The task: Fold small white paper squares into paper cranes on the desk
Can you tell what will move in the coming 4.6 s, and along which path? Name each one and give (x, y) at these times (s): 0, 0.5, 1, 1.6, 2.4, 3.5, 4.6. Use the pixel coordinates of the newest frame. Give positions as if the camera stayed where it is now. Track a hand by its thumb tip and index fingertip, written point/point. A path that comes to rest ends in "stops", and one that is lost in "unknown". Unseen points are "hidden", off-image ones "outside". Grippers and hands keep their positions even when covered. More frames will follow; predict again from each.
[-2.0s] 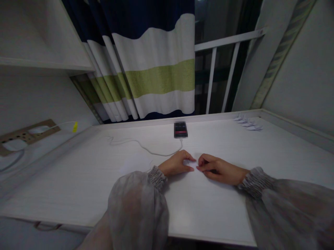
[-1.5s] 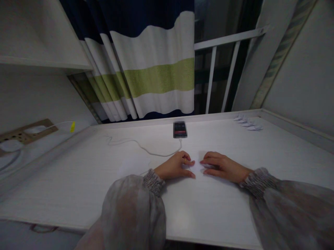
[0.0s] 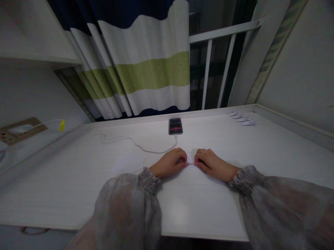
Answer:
left hand: (189, 165)/(188, 163) (185, 161)/(185, 163) (189, 161)/(184, 163) (189, 161)/(184, 163) (190, 161)/(185, 162) (191, 163)/(186, 154) (185, 162)/(183, 154)
right hand: (195, 162)/(196, 165) (196, 162)/(197, 166) (196, 162)/(197, 167) (199, 160)/(202, 165) (194, 160)/(200, 163) (199, 164)/(188, 166) (202, 167)/(196, 174)

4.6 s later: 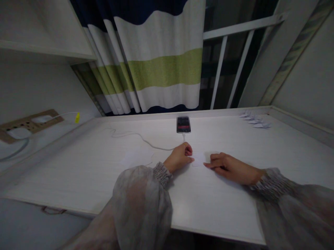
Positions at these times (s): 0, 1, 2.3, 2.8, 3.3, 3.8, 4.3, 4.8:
small white folded paper: (198, 159) (200, 160) (204, 164) stops
left hand: (194, 161)/(192, 153) (195, 161)/(193, 154) (201, 166)/(207, 164) (201, 168)/(208, 164) (200, 169)/(208, 164) (200, 167)/(209, 164) (199, 169)/(208, 164) (201, 167)/(208, 164)
right hand: (211, 167)/(205, 173) (210, 168)/(215, 174) (212, 172)/(206, 166) (212, 168)/(210, 171) (207, 163)/(209, 167) (211, 166)/(212, 169) (207, 161)/(212, 165) (206, 161)/(211, 164)

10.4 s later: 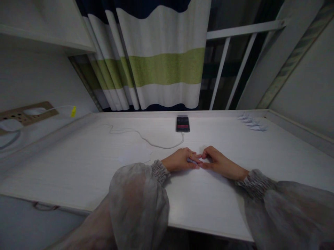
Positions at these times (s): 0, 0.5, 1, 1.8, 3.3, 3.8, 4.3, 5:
left hand: (199, 169)/(204, 163) (199, 169)/(203, 160) (196, 171)/(204, 161) (199, 166)/(202, 164) (195, 164)/(198, 150) (196, 162)/(196, 158) stops
right hand: (199, 163)/(204, 159) (205, 162)/(205, 159) (207, 162)/(204, 160) (206, 160)/(203, 160) (202, 165)/(199, 165) (203, 165)/(201, 164) (201, 165)/(200, 164) (201, 162)/(202, 166)

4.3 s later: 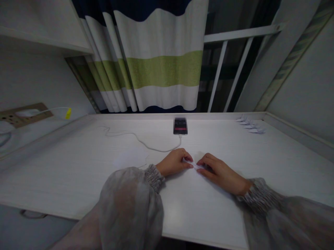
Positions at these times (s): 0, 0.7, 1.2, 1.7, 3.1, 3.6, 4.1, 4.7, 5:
left hand: (192, 167)/(193, 162) (192, 165)/(192, 161) (191, 164)/(191, 165) (193, 166)/(189, 169) (195, 159)/(196, 160) (198, 159)/(194, 148) (200, 160)/(195, 153) (195, 167)/(194, 165) (191, 167)/(194, 167)
right hand: (199, 170)/(197, 169) (198, 166)/(199, 171) (198, 167)/(199, 172) (198, 171)/(199, 173) (204, 164)/(201, 166) (210, 164)/(198, 160) (202, 156)/(201, 154) (201, 164)/(198, 167) (200, 165)/(196, 167)

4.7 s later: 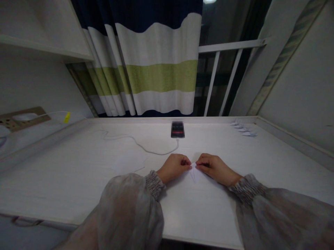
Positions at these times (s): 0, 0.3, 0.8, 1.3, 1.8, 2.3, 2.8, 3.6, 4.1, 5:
left hand: (191, 169)/(191, 167) (188, 169)/(191, 169) (184, 175)/(188, 176) (190, 174)/(192, 175) (191, 174)/(187, 177) (191, 174)/(187, 177) (190, 175)/(188, 176) (192, 174)/(192, 174) (192, 174)/(190, 174) (193, 172)/(191, 168)
right hand: (197, 166)/(195, 169) (196, 167)/(193, 169) (199, 173)/(193, 176) (202, 174)/(196, 178) (200, 176)/(194, 175) (200, 174)/(197, 176) (195, 174)/(188, 175) (202, 173)/(194, 171) (203, 171)/(197, 171) (196, 167)/(194, 168)

